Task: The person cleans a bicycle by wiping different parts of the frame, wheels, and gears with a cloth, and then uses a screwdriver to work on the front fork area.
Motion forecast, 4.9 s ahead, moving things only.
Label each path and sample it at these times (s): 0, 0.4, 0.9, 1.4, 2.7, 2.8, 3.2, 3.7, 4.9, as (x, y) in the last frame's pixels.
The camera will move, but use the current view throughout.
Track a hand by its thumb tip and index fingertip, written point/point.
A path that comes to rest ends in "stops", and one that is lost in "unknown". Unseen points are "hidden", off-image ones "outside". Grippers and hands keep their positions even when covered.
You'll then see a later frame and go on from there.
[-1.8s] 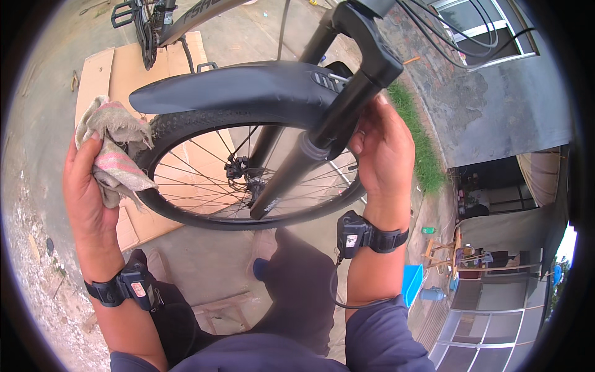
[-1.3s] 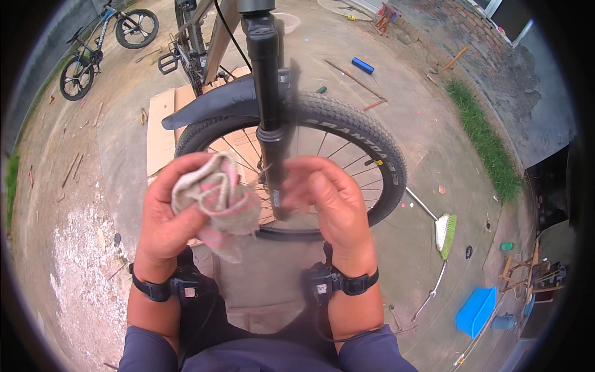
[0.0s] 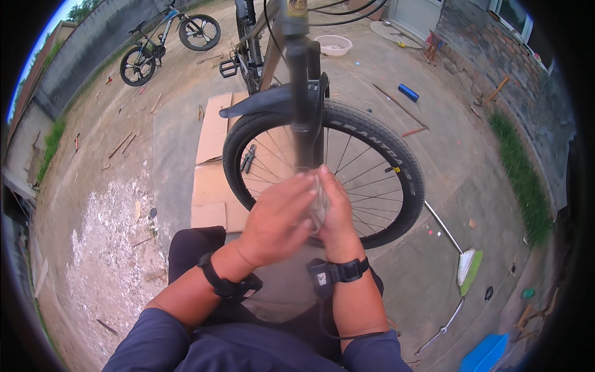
beige cloth with pink stripes: (317, 203) (305, 203) (297, 204) (287, 205) (269, 239) (270, 239) (270, 244) (272, 244) (276, 244)
left hand: (303, 221)/(315, 191) (296, 218)/(298, 186) (293, 223)/(289, 189) (275, 216)/(274, 188) (219, 229)/(222, 216) (219, 229)/(222, 216) (219, 228)/(222, 215) stops
right hand: (325, 168)/(309, 173) (312, 168)/(296, 173) (304, 169)/(285, 176) (295, 178)/(278, 186) (273, 245)/(267, 232) (275, 245)/(268, 232) (272, 246)/(271, 234) (274, 245)/(272, 235) (274, 240)/(273, 230)

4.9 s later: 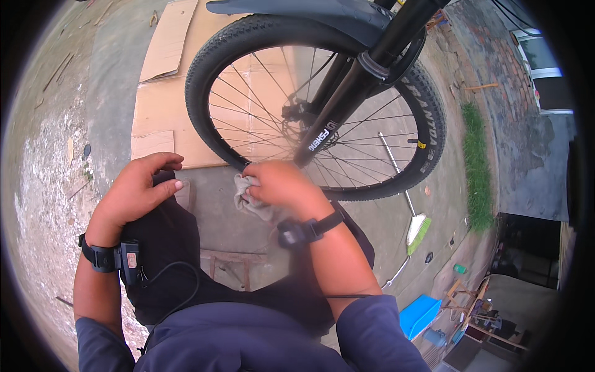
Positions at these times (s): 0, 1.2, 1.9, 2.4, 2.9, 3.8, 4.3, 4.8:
right hand: (250, 193)/(247, 178) (250, 190)/(246, 174) (251, 186)/(245, 172) (251, 186)/(245, 173) (251, 186)/(243, 173) (252, 185)/(245, 172) stops

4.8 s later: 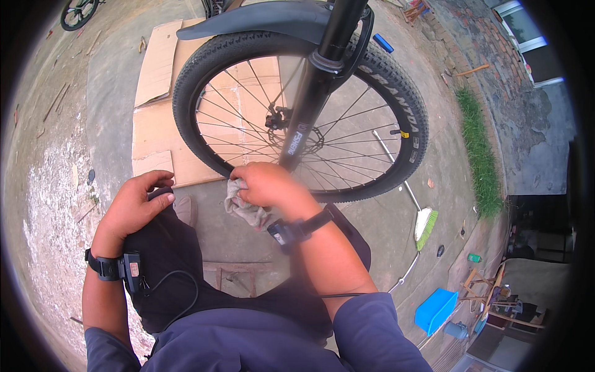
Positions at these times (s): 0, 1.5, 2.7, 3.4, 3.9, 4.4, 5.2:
beige cloth with pink stripes: (244, 203) (218, 196) (218, 196) (218, 196) (218, 196) (218, 196) hidden
left hand: (170, 199)/(171, 177) (170, 183)/(170, 165) (127, 198)/(126, 190) (107, 273)/(110, 264) (85, 258)/(90, 248) (76, 242)/(83, 228) (372, 284)/(346, 260)
right hand: (241, 193)/(236, 179) (256, 176)/(254, 153) (199, 182)/(194, 166) (199, 246)/(209, 235) (218, 229)/(227, 225) (320, 250)/(318, 248) (458, 275)/(450, 277)

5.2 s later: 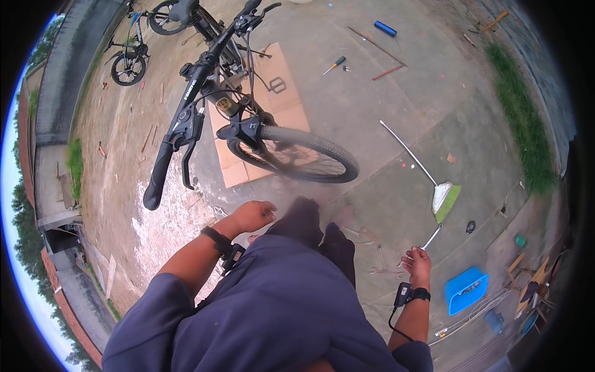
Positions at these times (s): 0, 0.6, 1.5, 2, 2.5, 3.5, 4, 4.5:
green and yellow screwdriver: (335, 65) (335, 65) (335, 65) (335, 65) (335, 65) (338, 65) (366, 97) (357, 133)
left hand: (273, 218)/(273, 210) (323, 198)/(319, 191) (376, 146)/(367, 147) (380, 127)/(374, 132) (401, 161)/(396, 168) (395, 160)/(394, 168) (381, 92)/(381, 99) (378, 126)/(373, 135)
right hand: (414, 247)/(412, 248) (456, 203)/(454, 205) (448, 78)/(448, 83) (393, 46)/(395, 51) (370, 56)/(369, 56) (351, 70)/(351, 68) (389, 94)/(383, 99) (271, 106)/(262, 108)

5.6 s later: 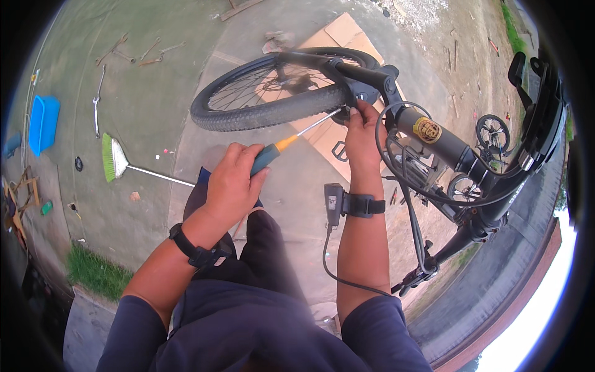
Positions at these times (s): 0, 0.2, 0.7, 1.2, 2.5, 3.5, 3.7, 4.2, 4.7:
left hand: (264, 171)/(260, 148) (268, 169)/(266, 146) (269, 168)/(268, 144) (264, 164)/(270, 141) (263, 155)/(261, 146) (268, 152)/(269, 150) (271, 155)/(271, 155) (273, 157)/(269, 152) (280, 157)/(274, 151)
right hand: (354, 111)/(354, 103) (356, 110)/(355, 104) (356, 110)/(356, 104) (356, 110)/(357, 105) (354, 112)/(358, 106) (355, 116)/(358, 106) (356, 120)/(359, 105) (354, 123)/(360, 105) (351, 124)/(357, 106)

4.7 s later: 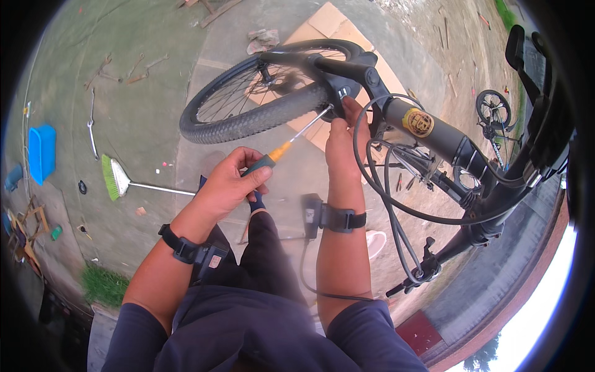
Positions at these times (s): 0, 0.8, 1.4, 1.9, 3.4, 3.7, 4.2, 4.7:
green and yellow screwdriver: (278, 153) (297, 120) (291, 119) stops
left hand: (267, 166)/(262, 159) (294, 130)/(282, 126) (289, 127)/(278, 124) (292, 122)/(279, 121) (290, 123)/(282, 119) (293, 123)/(285, 120) (289, 122)/(281, 118) (294, 123)/(286, 121)
right hand: (339, 122)/(344, 101) (322, 118)/(334, 96) (322, 116)/(325, 103) (317, 117)/(330, 96) (321, 122)/(329, 98) (321, 120)/(331, 97) (319, 115)/(329, 94) (318, 116)/(328, 95)

